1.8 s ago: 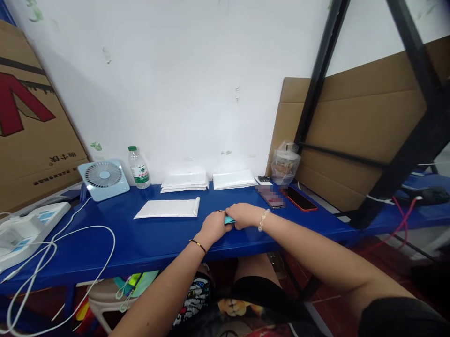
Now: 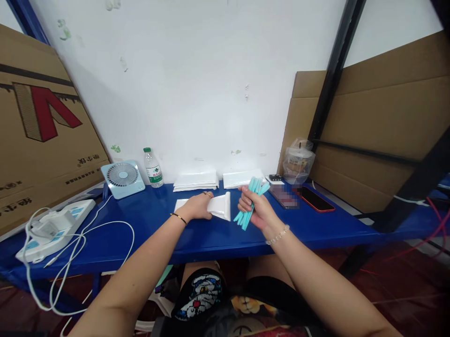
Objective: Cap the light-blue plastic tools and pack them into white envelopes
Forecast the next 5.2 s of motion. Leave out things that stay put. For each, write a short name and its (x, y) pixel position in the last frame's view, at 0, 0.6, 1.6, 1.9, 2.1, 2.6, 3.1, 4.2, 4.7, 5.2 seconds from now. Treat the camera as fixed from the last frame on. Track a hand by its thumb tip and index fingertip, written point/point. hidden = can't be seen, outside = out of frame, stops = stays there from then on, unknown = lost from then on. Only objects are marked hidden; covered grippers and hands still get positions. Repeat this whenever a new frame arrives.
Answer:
white padded envelope: (204, 207) (224, 205) (227, 201) (224, 197) (228, 202) (230, 197) (237, 189) (242, 177) (239, 187) (226, 191)
bunch of light-blue plastic tools: (251, 202) (264, 184) (238, 173) hidden hidden hidden hidden hidden hidden hidden
left hand: (210, 217)/(213, 202) (227, 216)/(229, 199) (237, 199)/(229, 186) (230, 198)/(227, 182) (229, 201)/(233, 186) (231, 193)/(234, 189) (229, 214)/(230, 202) (207, 188)/(202, 174) (235, 201)/(231, 171) (225, 201)/(228, 181)
right hand: (243, 188)/(241, 191) (262, 167)/(257, 170) (224, 174)/(225, 171) (233, 179)/(223, 165) (233, 178)/(233, 178) (234, 182)/(229, 165) (245, 162)/(250, 167) (256, 173)/(262, 173) (253, 179)/(258, 178) (258, 189)/(255, 187)

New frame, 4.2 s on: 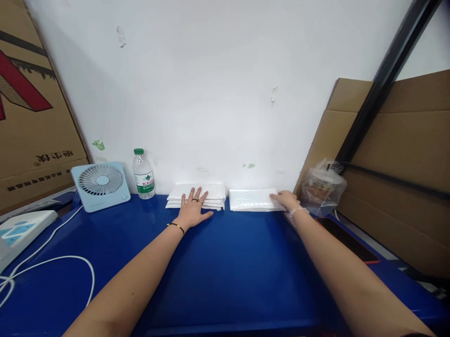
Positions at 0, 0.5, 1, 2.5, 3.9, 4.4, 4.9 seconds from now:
white padded envelope: (255, 198) (263, 225) (241, 224) (207, 210) (171, 242) stops
bunch of light-blue plastic tools: hidden hidden hidden (271, 220) (278, 268) (269, 268) (269, 268)
light-blue plastic tool: hidden hidden hidden hidden (259, 235) (254, 227) (248, 226)
left hand: (210, 210)/(206, 190) (253, 243)/(249, 196) (237, 238)/(242, 207) (202, 229)/(217, 197) (261, 275)/(271, 258) (245, 223)/(245, 225) (244, 231)/(240, 226)
right hand: (272, 194)/(278, 195) (284, 215)/(289, 213) (283, 225)/(279, 221) (276, 208)/(276, 216) (271, 231)/(271, 231) (264, 231)/(264, 230) (259, 237)/(259, 234)

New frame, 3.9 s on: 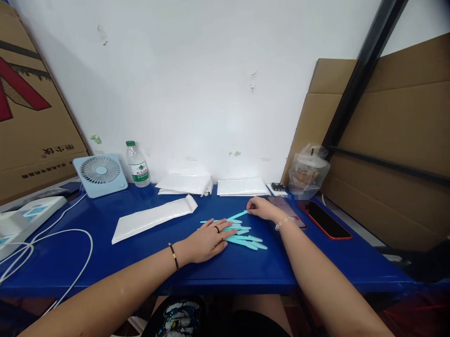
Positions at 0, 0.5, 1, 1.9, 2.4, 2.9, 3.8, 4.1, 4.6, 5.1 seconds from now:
bunch of light-blue plastic tools: (236, 235) (222, 235) stops
light-blue plastic tool: (237, 215) (231, 208) (226, 207) (229, 210) (229, 210) (229, 210) hidden hidden hidden hidden
light-blue plastic tool: hidden hidden hidden hidden hidden hidden (225, 228) (230, 216) (226, 217) hidden
light-blue plastic tool: hidden hidden hidden hidden hidden hidden (227, 234) (227, 234) (228, 234) (229, 218)
left hand: (228, 245)/(240, 231) (224, 204)/(225, 207) (223, 211)/(221, 208) (226, 216)/(229, 208) (221, 222)/(219, 222) (225, 222)/(222, 218) (225, 220)/(227, 213) (226, 217)/(226, 216) (225, 225)/(225, 216) (226, 217)/(225, 220)
right hand: (250, 212)/(249, 212) (239, 211)/(240, 210) (235, 216)/(236, 214) (243, 212)/(244, 208) (235, 223)/(238, 222) (233, 227)/(236, 224) (242, 230)/(244, 228) (239, 218)/(242, 218) (241, 232)/(243, 228) (238, 219)/(241, 219)

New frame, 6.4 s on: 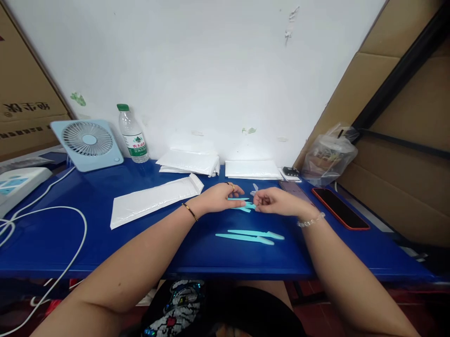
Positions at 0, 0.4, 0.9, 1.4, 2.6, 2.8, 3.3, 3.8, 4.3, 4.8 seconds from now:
light-blue plastic tool: (256, 233) (256, 233) (250, 233) (244, 195) hidden hidden hidden hidden hidden hidden
light-blue plastic tool: (245, 238) (245, 238) (245, 238) (245, 238) (241, 186) (240, 181) (243, 185) (235, 193) hidden hidden
left hand: (243, 203)/(243, 196) (234, 195)/(233, 194) (239, 211)/(237, 200) (236, 194)/(235, 197) (236, 186)/(236, 193) (235, 185)/(234, 189) (235, 187)/(236, 189) (232, 198)/(232, 191) (229, 194)/(228, 198) (230, 191)/(229, 194)
right hand: (258, 211)/(259, 211) (262, 196)/(262, 196) (272, 236)/(272, 231) (258, 197)/(258, 198) (265, 184)/(261, 180) (266, 179)/(264, 179) (257, 181)/(255, 186) (256, 197)/(256, 194) (263, 190)/(257, 190) (262, 180)/(265, 187)

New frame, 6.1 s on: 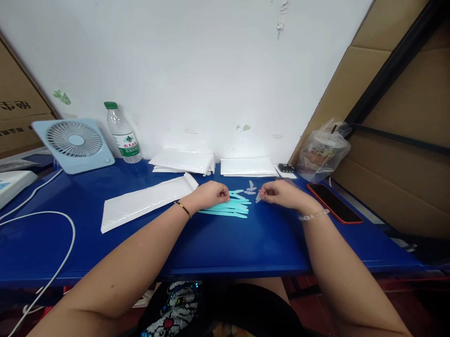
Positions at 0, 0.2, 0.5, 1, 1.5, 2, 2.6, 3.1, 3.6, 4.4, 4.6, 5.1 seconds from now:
light-blue plastic tool: hidden hidden hidden hidden hidden hidden hidden hidden hidden (232, 204) (232, 204) (237, 189)
small clear plastic cap: (259, 197) (253, 188) (253, 184) (245, 190) (251, 184) (243, 189) hidden hidden hidden hidden hidden hidden
left hand: (230, 199)/(227, 202) (230, 193)/(228, 197) (230, 185)/(226, 192) (233, 186)/(227, 194) (232, 184)/(226, 192) (234, 190)/(231, 192) (229, 193)/(229, 187) (229, 203)/(229, 204) (231, 200)/(228, 201) (229, 193)/(226, 193) (231, 199)/(227, 194) (229, 192)/(227, 194)
right hand: (264, 198)/(262, 200) (259, 192)/(254, 190) (256, 187)/(255, 185) (249, 190)/(247, 189) (256, 186)/(254, 186) (249, 190)/(245, 190) (262, 201)/(259, 198) (261, 190)/(257, 189) (257, 185)/(256, 184) (252, 189)/(251, 190) (253, 192)/(252, 192) (256, 188)/(255, 189)

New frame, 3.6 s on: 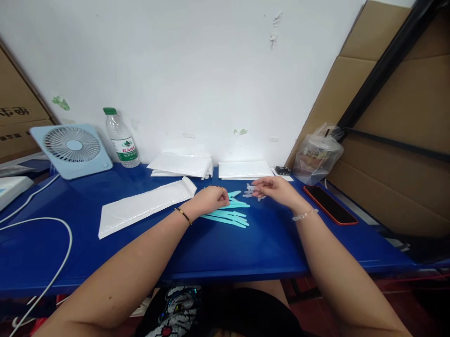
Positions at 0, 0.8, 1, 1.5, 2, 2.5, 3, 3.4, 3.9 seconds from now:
light-blue plastic tool: hidden (230, 207) (230, 207) (235, 192) (234, 188) (234, 186) (229, 193) hidden hidden
small clear plastic cap: hidden hidden (246, 194) (250, 189) (251, 182) (251, 181) (262, 175) (274, 171) hidden
left hand: (229, 204)/(226, 204) (227, 196)/(224, 196) (229, 203)/(225, 197) (227, 196)/(225, 197) (224, 191)/(223, 192) (226, 190)/(224, 192) (224, 195)/(222, 195) (227, 205)/(225, 205) (226, 212)/(224, 212)
right hand: (254, 188)/(253, 187) (250, 192)/(249, 193) (251, 195)/(250, 195) (254, 191)/(253, 192) (255, 179)/(256, 184) (254, 179)/(256, 184) (263, 176)/(261, 178) (278, 174)/(276, 173) (283, 172)/(279, 171)

